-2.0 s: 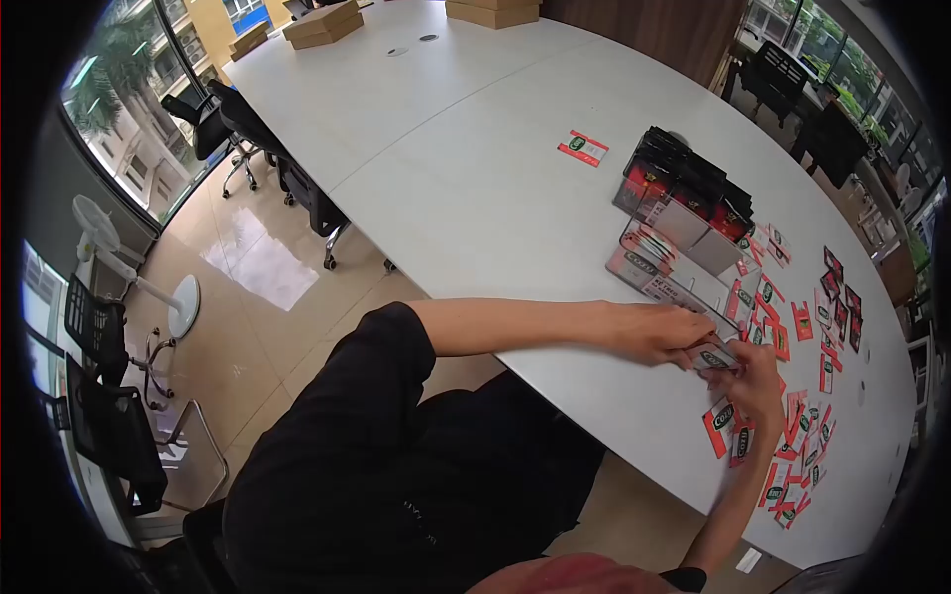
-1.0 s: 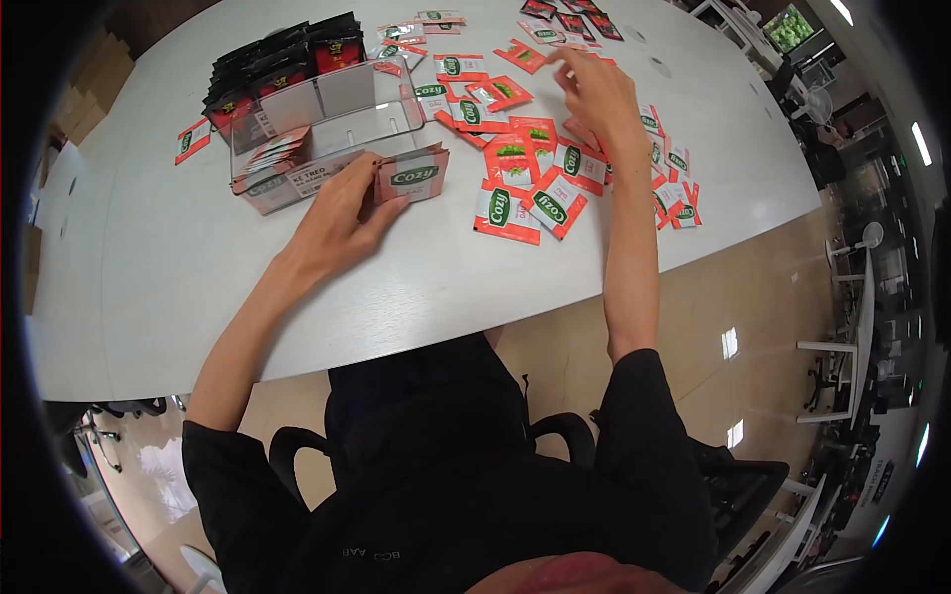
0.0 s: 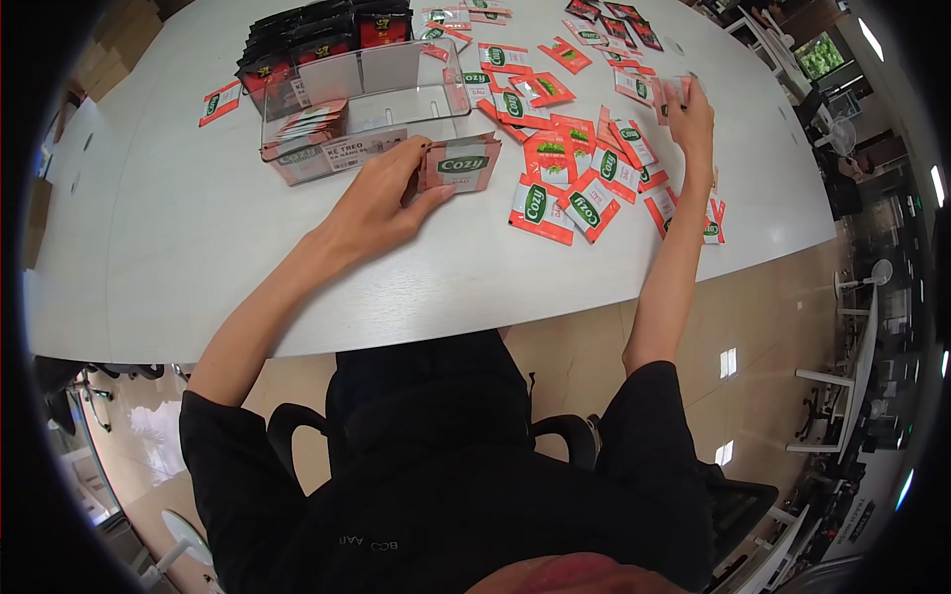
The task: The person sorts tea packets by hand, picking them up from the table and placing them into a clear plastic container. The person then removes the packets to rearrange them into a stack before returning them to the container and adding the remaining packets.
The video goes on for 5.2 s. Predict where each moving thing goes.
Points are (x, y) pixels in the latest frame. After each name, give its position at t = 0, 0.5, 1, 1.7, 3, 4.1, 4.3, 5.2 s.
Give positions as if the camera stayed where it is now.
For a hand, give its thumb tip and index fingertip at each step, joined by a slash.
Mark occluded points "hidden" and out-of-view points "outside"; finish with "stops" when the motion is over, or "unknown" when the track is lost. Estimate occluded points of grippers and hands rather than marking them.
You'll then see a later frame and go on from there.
stack of pink Cozy tea packets: (461, 165) (459, 154) (461, 156) (450, 169) (471, 168) (454, 152) stops
pink Cozy tea packet: (672, 97) (517, 75) (501, 148) (466, 172) (476, 171) hidden hidden hidden
pink Cozy tea packet: hidden hidden (601, 67) (601, 67) (629, 82) (457, 159) stops
left hand: (451, 193)/(436, 155) (447, 183)/(428, 162) (439, 182)/(427, 155) (474, 231)/(434, 154) (458, 197)/(444, 152) (456, 196)/(427, 140) (450, 182)/(427, 127) (438, 193)/(421, 145)
right hand: (654, 88)/(669, 87) (528, 91)/(525, 40) (517, 142)/(518, 122) (473, 150)/(479, 136) (630, 87)/(633, 82) (466, 165)/(460, 116) (464, 160)/(465, 88) (476, 177)/(463, 91)

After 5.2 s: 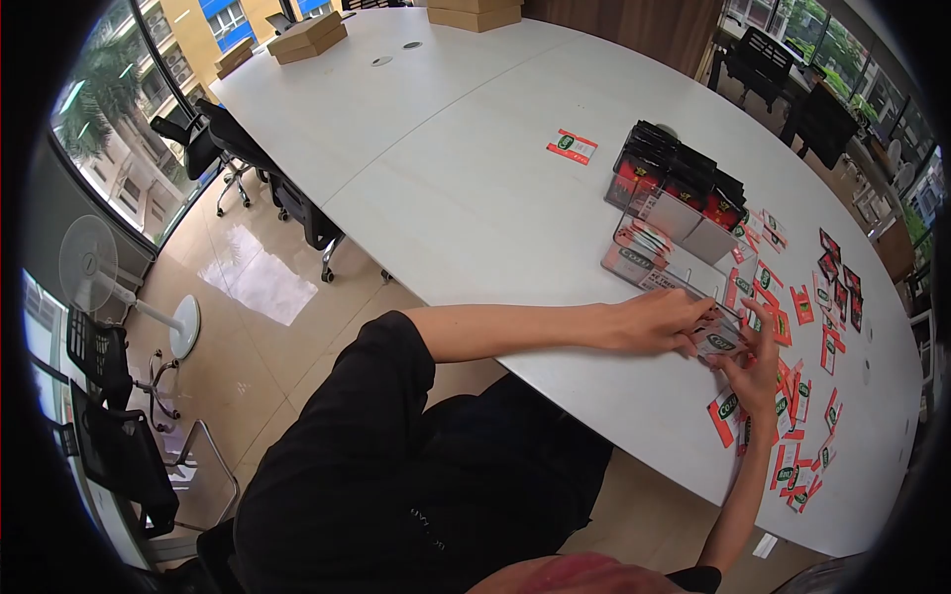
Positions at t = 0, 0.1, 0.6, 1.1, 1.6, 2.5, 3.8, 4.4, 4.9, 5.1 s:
stack of pink Cozy tea packets: (721, 336) (720, 335) (714, 339) (712, 338) (712, 338) (715, 333) (724, 344) (727, 350) (762, 339) (771, 336)
pink Cozy tea packet: (832, 408) (832, 408) (832, 408) (832, 409) (822, 439) (774, 335) (724, 350) hidden hidden hidden
left hand: (691, 355)/(705, 317) (694, 355)/(706, 315) (696, 358)/(699, 327) (692, 356)/(701, 324) (695, 356)/(707, 320) (698, 355)/(705, 315) (693, 341)/(716, 318) (699, 355)/(727, 311) (620, 281)/(600, 189) (638, 282)/(633, 199)
right hand: (710, 360)/(746, 299) (712, 362)/(744, 301) (760, 339)/(782, 296) (837, 403)/(849, 409) (822, 425)/(835, 425) (757, 344)/(767, 316) (711, 352)/(746, 319) (712, 364)/(731, 331) (741, 355)/(771, 319) (749, 351)/(781, 316)

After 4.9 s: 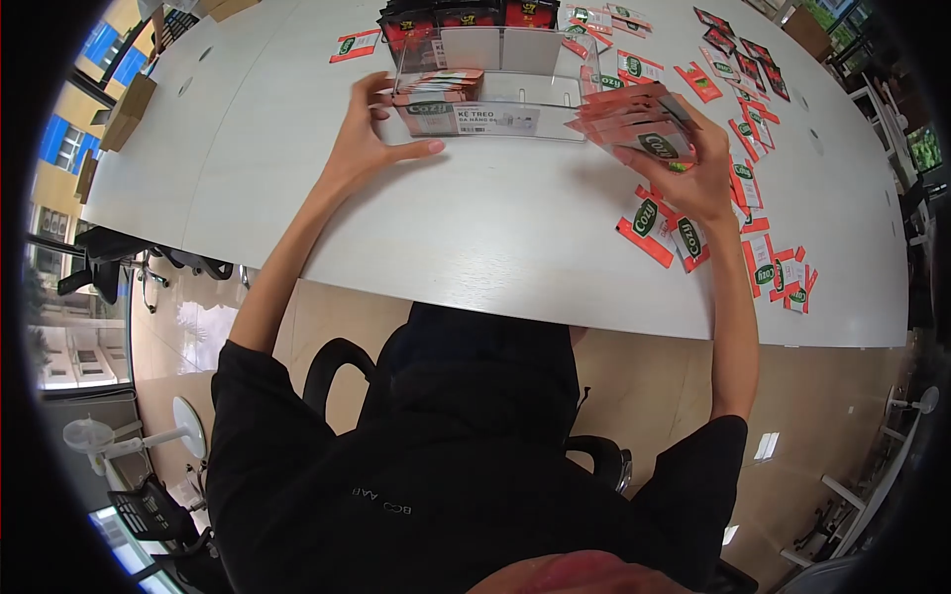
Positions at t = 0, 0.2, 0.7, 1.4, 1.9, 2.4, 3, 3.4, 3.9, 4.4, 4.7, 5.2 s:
clear plastic container: (493, 86) (506, 89) (589, 153) (592, 157) (590, 158) (586, 157) (568, 128) stops
stack of pink Cozy tea packets: (639, 125) (649, 116) (582, 106) (537, 125) (531, 112) (529, 106) (508, 82) stops
pink Cozy tea packet: hidden hidden hidden hidden hidden hidden (744, 183) (744, 183) (744, 183) (737, 170) (738, 165) (740, 161)
left hand: (437, 143)/(374, 68) (458, 133)/(422, 56) (517, 193)/(499, 96) (517, 213)/(502, 103) (518, 217)/(504, 103) (513, 213)/(499, 99) (508, 186)/(490, 77) stops
right hand: (622, 154)/(638, 96) (628, 145)/(650, 88) (593, 124)/(601, 95) (569, 138)/(562, 116) (570, 125)/(581, 90) (585, 125)/(598, 97) (772, 139)/(777, 139) (747, 134)/(758, 121) (722, 169)/(732, 149) (722, 166)/(731, 164) (722, 167)/(734, 161) (728, 172)/(735, 153)

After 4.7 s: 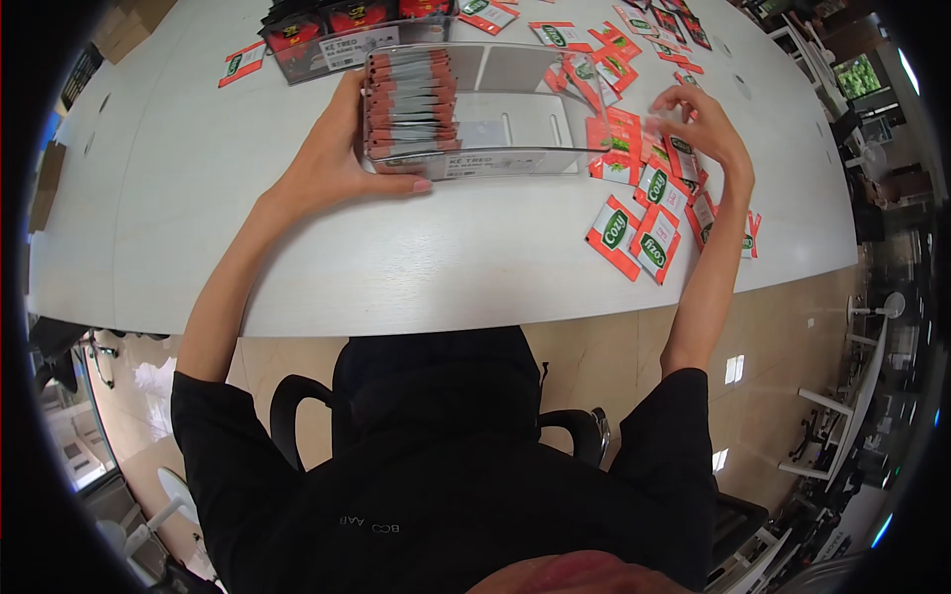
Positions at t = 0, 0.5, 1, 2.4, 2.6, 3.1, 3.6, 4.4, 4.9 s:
clear plastic container: (481, 113) (483, 112) (484, 111) (504, 140) (503, 137) (484, 150) (490, 147) stops
stack of pink Cozy tea packets: (409, 77) (409, 76) (409, 78) (446, 95) (441, 91) (423, 95) stops
pink Cozy tea packet: (667, 123) (670, 119) (672, 50) (443, 135) (443, 132) (414, 136) (416, 133) stops
left hand: (425, 189)/(384, 72) (425, 190)/(388, 77) (424, 190)/(384, 76) (446, 221)/(411, 92) (436, 214)/(401, 93) (404, 219)/(394, 103) (407, 216)/(398, 98) (413, 214)/(398, 97) (410, 221)/(393, 82)
right hand: (651, 128)/(663, 120) (658, 132)/(664, 112) (695, 52)/(689, 51) (498, 124)/(482, 117) (488, 108)/(476, 104) (545, 26)/(533, 27) (558, 64)/(572, 32) (564, 48)/(573, 31) (577, 26)/(579, 16)

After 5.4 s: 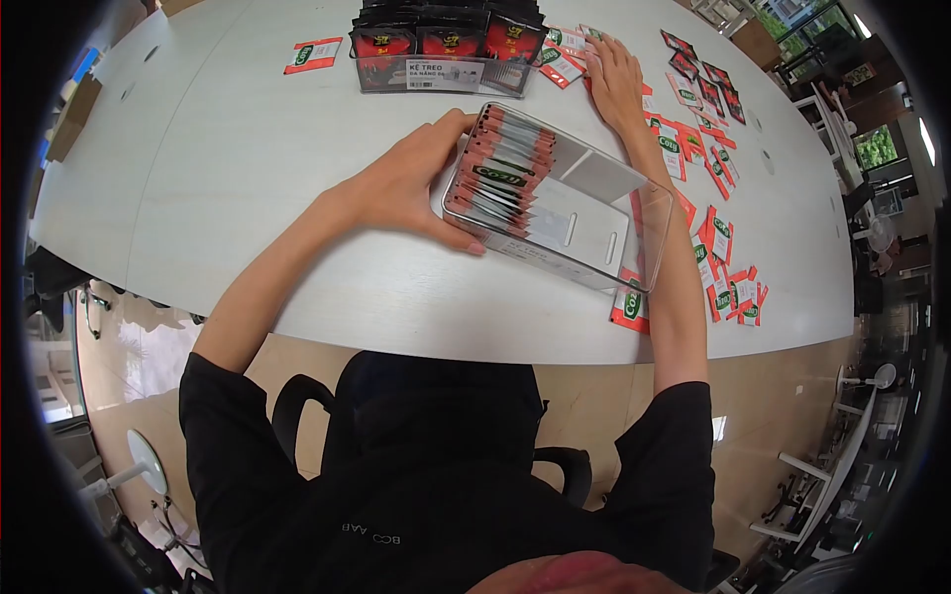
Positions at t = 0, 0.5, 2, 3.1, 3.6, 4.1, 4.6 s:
pink Cozy tea packet: hidden (591, 49) (611, 63) (655, 78) (660, 57) (643, 63) (587, 95)
pink Cozy tea packet: hidden hidden hidden (626, 91) (626, 91) (626, 91) (578, 123)
right hand: (588, 57)/(586, 36) (585, 52)/(596, 36) (598, 83)/(612, 52) (642, 91)/(670, 79) (646, 75)/(672, 57) (621, 82)/(638, 68) (577, 114)/(595, 104)

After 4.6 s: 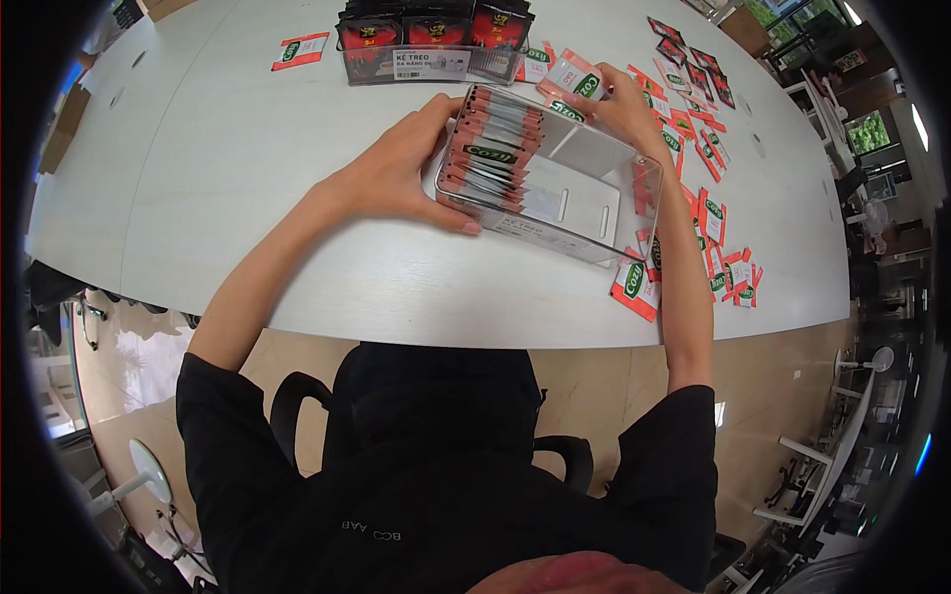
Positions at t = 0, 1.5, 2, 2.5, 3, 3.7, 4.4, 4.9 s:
clear plastic container: (548, 175) (532, 133) stops
stack of pink Cozy tea packets: (502, 117) hidden (496, 97) stops
pink Cozy tea packet: (492, 153) hidden hidden hidden hidden (497, 132) stops
pink Cozy tea packet: (575, 80) (565, 140) (547, 160) (577, 142) (588, 149) (549, 209) (520, 227) (524, 279)
pink Cozy tea packet: (566, 107) (478, 111) (514, 139) (523, 128) (527, 135) (494, 226) (468, 276) (502, 276)
pink Cozy tea packet: hidden (402, 93) (455, 143) (421, 79) (412, 79) (324, 119) (331, 124) (448, 219)
left hand: (468, 230)/(472, 118) (438, 146)/(457, 132) (482, 198)/(464, 176) (408, 98)/(427, 101) (435, 130)/(419, 143) (251, 256)/(362, 154) (304, 170)/(356, 147) (413, 249)/(472, 246)
right hand: (565, 99)/(583, 89) (578, 153)/(596, 132) (515, 191)/(536, 143) (540, 168)/(555, 119) (541, 165)/(545, 142) (525, 217)/(517, 190) (532, 252)/(528, 168) (543, 259)/(530, 217)

